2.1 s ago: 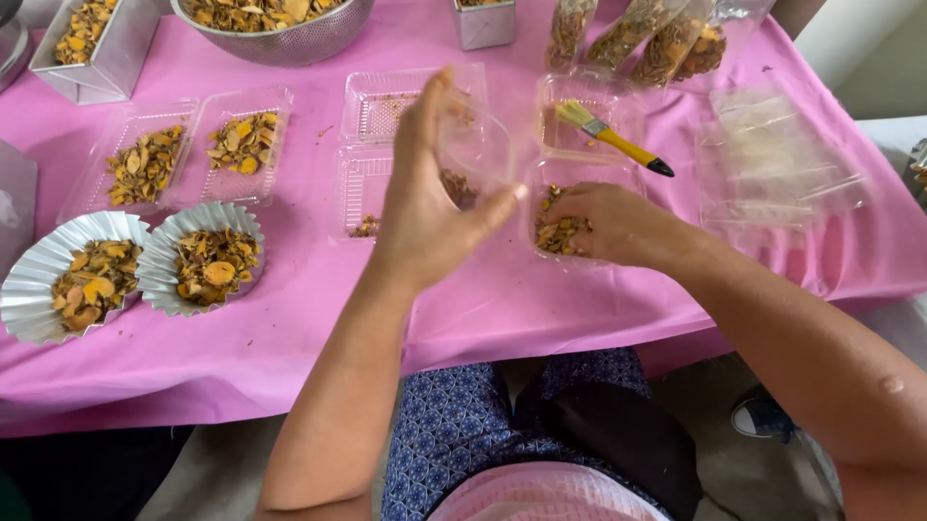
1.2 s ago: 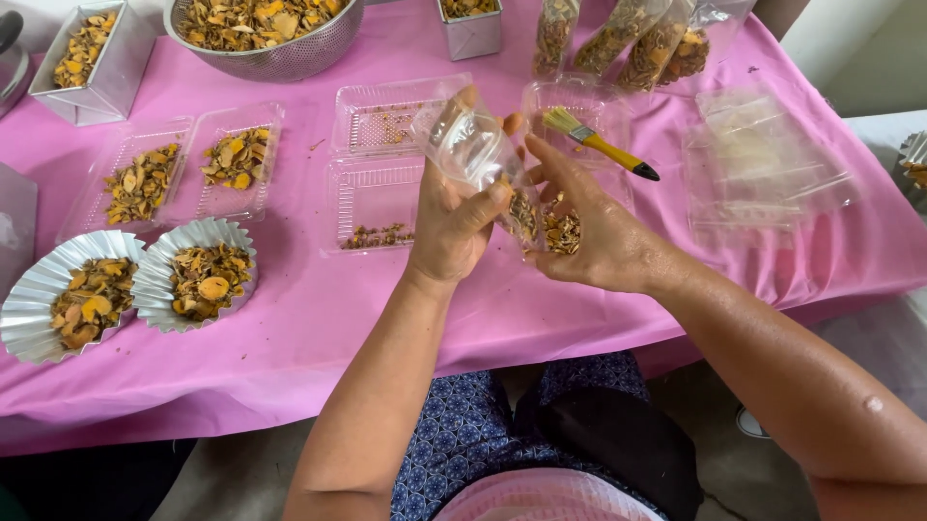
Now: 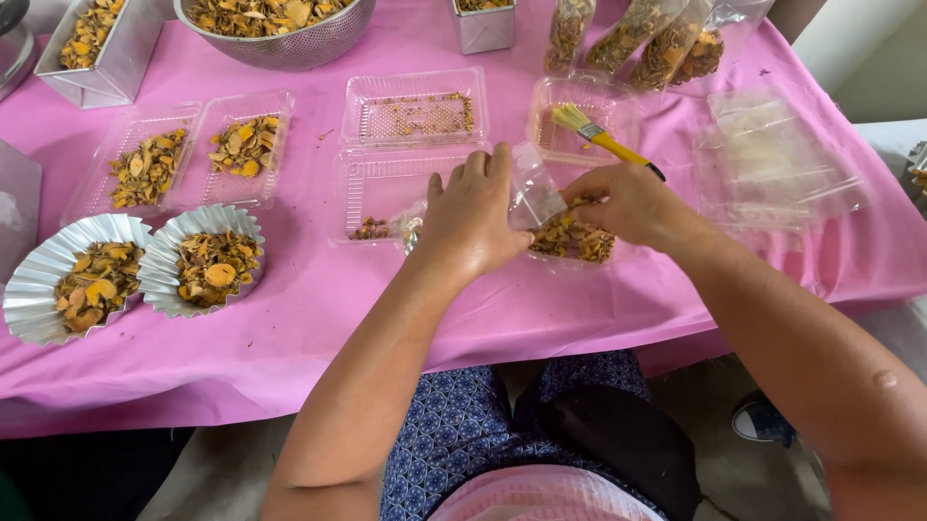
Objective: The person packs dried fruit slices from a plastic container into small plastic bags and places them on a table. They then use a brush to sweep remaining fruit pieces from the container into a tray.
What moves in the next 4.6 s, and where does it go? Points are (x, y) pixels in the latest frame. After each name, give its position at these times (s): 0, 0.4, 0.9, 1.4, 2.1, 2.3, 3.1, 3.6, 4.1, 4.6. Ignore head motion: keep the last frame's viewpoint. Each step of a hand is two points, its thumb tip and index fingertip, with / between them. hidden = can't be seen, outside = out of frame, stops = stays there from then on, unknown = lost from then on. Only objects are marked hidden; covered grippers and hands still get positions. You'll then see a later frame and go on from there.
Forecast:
small clear zip bag of dried fruit: (510, 200) (506, 208) (507, 206) (540, 160) (474, 156) (492, 177) (552, 194) (558, 189) (451, 153) (452, 156)
left hand: (532, 239)/(502, 148) (534, 230)/(509, 153) (536, 219)/(536, 154) (575, 190)/(550, 109) (518, 188)/(455, 81) (522, 226)/(496, 112) (559, 237)/(540, 151) (569, 225)/(550, 134) (453, 155)/(429, 86) (503, 182)/(420, 86)
right hand: (574, 219)/(562, 202) (578, 184)/(578, 153) (581, 171)/(578, 138) (627, 112)/(616, 105) (564, 239)/(535, 236) (557, 228)/(542, 223) (594, 183)/(577, 143) (597, 161)/(578, 139) (581, 246)/(531, 199) (575, 271)/(538, 262)

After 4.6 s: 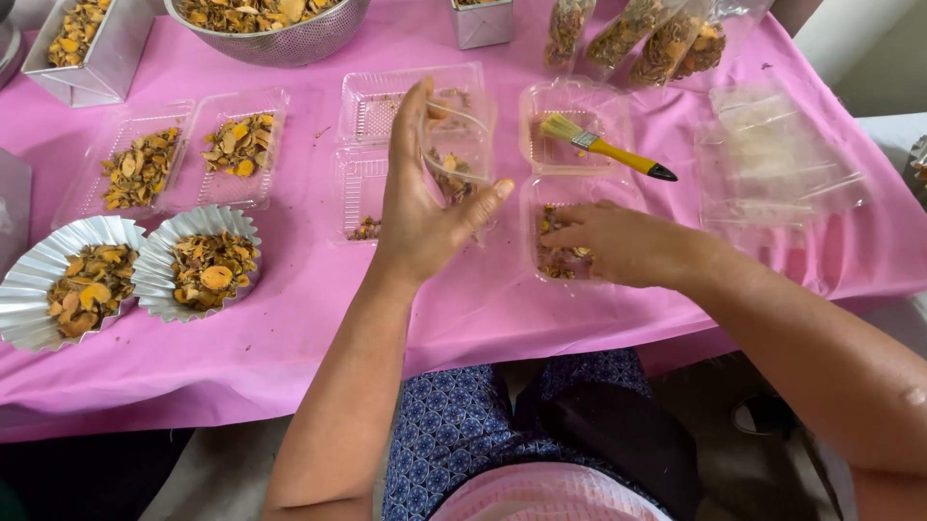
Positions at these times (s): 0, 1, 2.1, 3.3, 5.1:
small clear zip bag of dried fruit: (455, 156) (553, 170) (564, 176) outside hidden
large clear ribbed clamshell container: (384, 148) (384, 148) (384, 148) (410, 145) (392, 340)
left hand: (507, 183)/(421, 84) (576, 229)/(542, 133) (590, 222)/(542, 118) outside unknown
right hand: (578, 271)/(540, 262) (564, 156)/(582, 112) (601, 146)/(577, 140) (484, 150)/(457, 144) (452, 279)/(450, 253)

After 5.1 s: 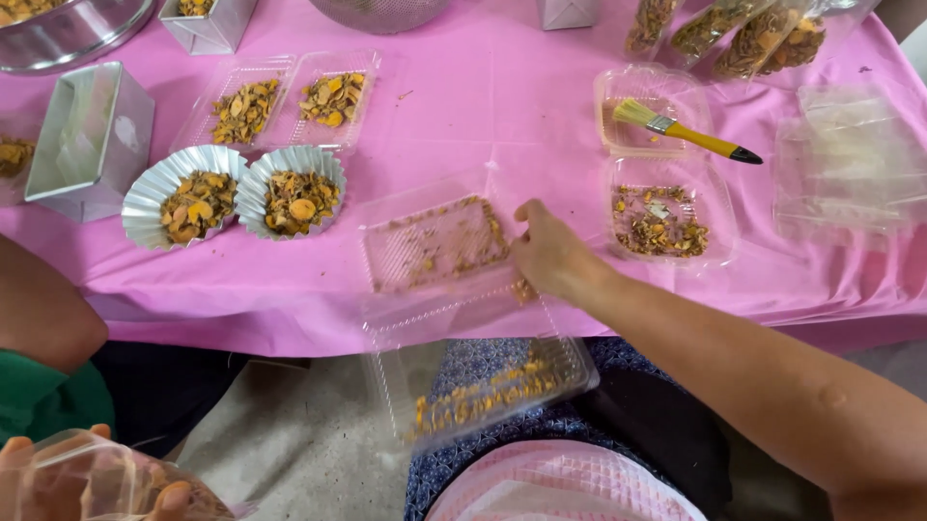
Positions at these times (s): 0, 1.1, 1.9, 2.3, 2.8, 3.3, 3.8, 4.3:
small clear zip bag of dried fruit: hidden hidden (95, 520) (99, 512) (107, 499) (113, 497) (123, 498) (130, 492)
large clear ribbed clamshell container: (456, 297) (443, 290) (462, 164) (460, 159) (460, 159) (460, 159) (465, 163) (459, 172)
right hand: (519, 248)/(518, 226) (501, 221)/(497, 195) (478, 109)/(484, 80) (323, 232)/(312, 201) (499, 150)/(514, 128) (528, 134)/(561, 122) (528, 157)/(532, 155) (531, 169)/(525, 167)

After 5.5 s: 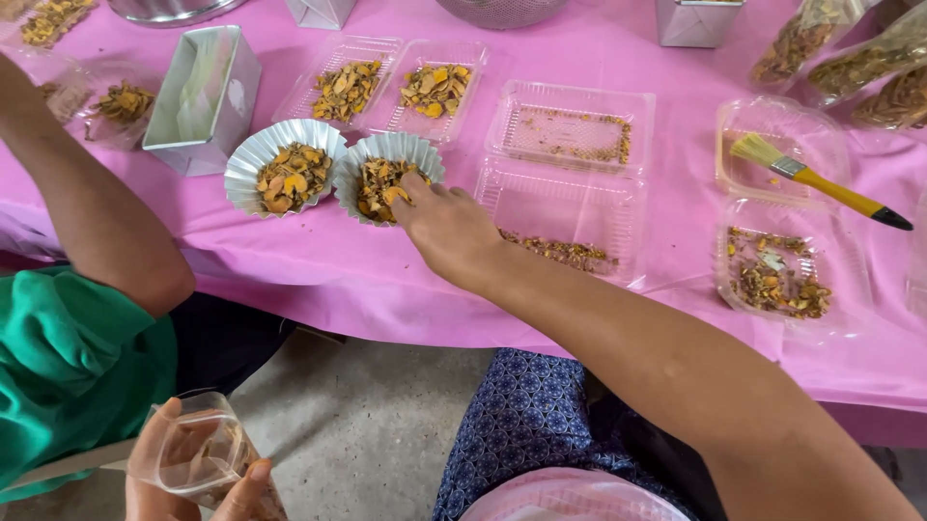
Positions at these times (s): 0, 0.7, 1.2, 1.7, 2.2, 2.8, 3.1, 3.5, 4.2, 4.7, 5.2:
small clear zip bag of dried fruit: (203, 456) (232, 445) (229, 448) (219, 451) (183, 460) (182, 448) (185, 453) (160, 471) (199, 445) (218, 443) (202, 448)
round fluted metal tin: (388, 178) (519, 200) (565, 182) (559, 135) (381, 211) stops
wide fluted metal tin: (285, 168) (285, 168) (285, 168) (285, 168) (285, 168) (285, 168) (285, 168) (282, 161) (406, 106) (569, 76) (610, 43)
left hand: (270, 470)/(173, 405) (286, 459)/(196, 393) (287, 459)/(198, 394) (278, 465)/(184, 399) (248, 471)/(153, 417) (242, 448)/(167, 418) (240, 455)/(156, 414) (216, 466)/(134, 427) (252, 448)/(171, 403) (273, 453)/(195, 395) (260, 462)/(175, 404)
right hand: (436, 222)/(412, 217) (551, 238)/(548, 236) (609, 214)/(615, 217) (590, 187)/(596, 188) (418, 263)/(409, 243) (467, 151)/(449, 142) (431, 148)/(409, 140) (284, 220)/(268, 217) (421, 148)/(396, 153) (602, 57)/(609, 54) (662, 39)/(674, 28)

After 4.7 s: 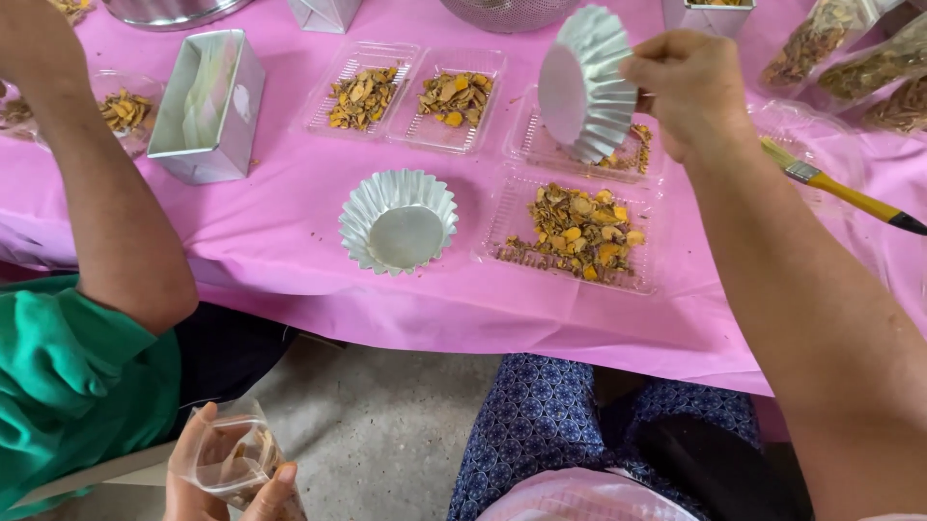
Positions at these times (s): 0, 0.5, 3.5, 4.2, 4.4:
small clear zip bag of dried fruit: (236, 460) (220, 466) hidden (737, 125) (734, 74)
wide fluted metal tin: (588, 84) (630, 50) hidden hidden hidden
yellow-handled brush: (833, 185) (833, 185) (833, 185) (819, 167) (882, 108)
left hand: (291, 470)/(211, 412) (279, 479)/(190, 421) unknown
right hand: (621, 65)/(628, 62) (682, 47)/(693, 36) (415, 328)/(389, 309) (844, 177)/(814, 163) (880, 144)/(860, 120)

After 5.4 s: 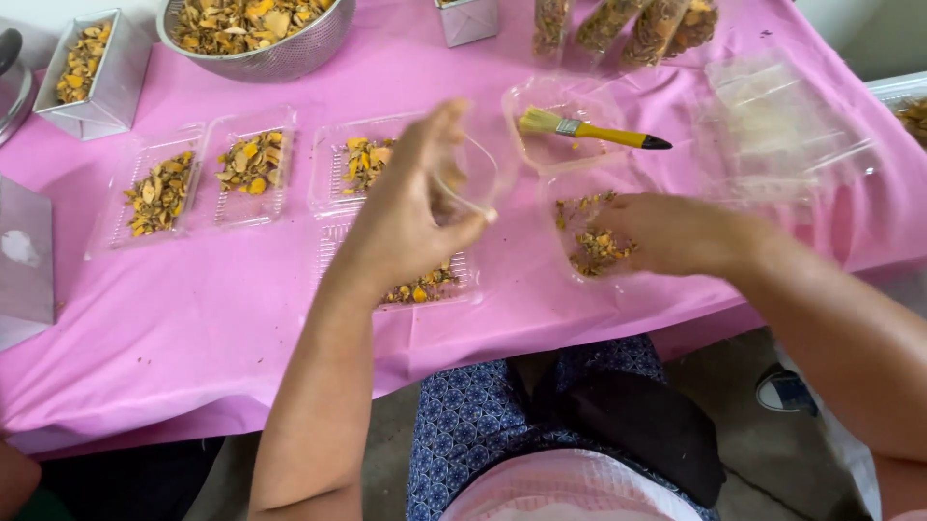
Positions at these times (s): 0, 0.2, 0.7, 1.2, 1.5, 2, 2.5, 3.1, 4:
small clear zip bag of dried fruit: (466, 174) (519, 205) (502, 223) (508, 256) (529, 184) (552, 189) (478, 208) (477, 218) (489, 226)
left hand: (483, 214)/(457, 100) (532, 254)/(523, 139) (507, 272)/(493, 174) (509, 301)/(492, 208) (547, 241)/(514, 155) (579, 237)/(542, 141) (520, 236)/(457, 124) (515, 251)/(458, 143) (523, 258)/(473, 151)
right hand: (629, 252)/(587, 213) (608, 239)/(574, 215) (588, 266)/(549, 253) (584, 239)/(566, 228) (586, 173)/(579, 132) (583, 161)/(566, 156) (601, 213)/(575, 201) (546, 240)/(520, 227) (563, 269)/(525, 257)

